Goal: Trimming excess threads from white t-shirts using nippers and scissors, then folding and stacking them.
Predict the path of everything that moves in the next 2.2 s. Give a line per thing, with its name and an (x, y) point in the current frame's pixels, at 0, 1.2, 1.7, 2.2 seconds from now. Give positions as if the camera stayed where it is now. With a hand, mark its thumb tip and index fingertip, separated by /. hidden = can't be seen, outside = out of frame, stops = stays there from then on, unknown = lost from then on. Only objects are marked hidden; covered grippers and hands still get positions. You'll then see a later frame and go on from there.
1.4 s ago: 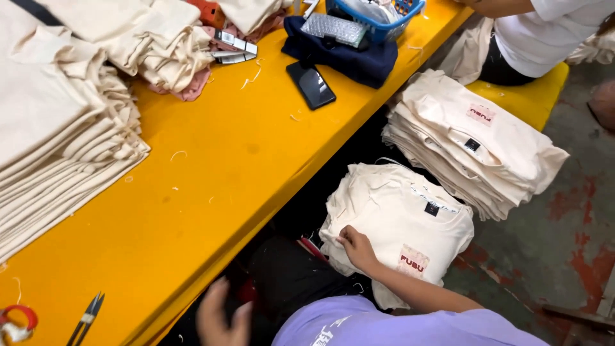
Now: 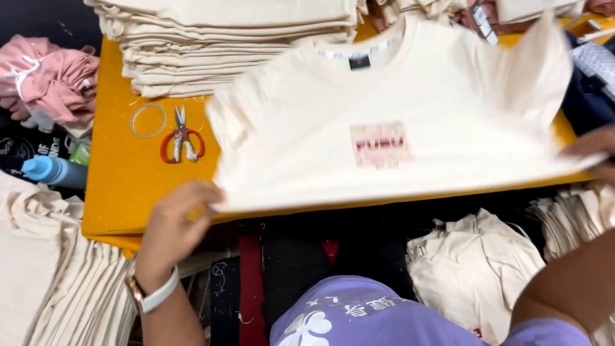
white FUBU t-shirt: (384, 123) (368, 156) (373, 159) (370, 155)
black thread nippers: (226, 186) (226, 186) (260, 168) (300, 146)
left hand: (214, 211)/(222, 206) (263, 117)/(268, 124) (232, 192)/(225, 184) (295, 148)/(289, 138)
right hand: (547, 185)/(541, 165) (325, 144)/(339, 107) (326, 147)/(336, 112) (318, 153)/(326, 118)

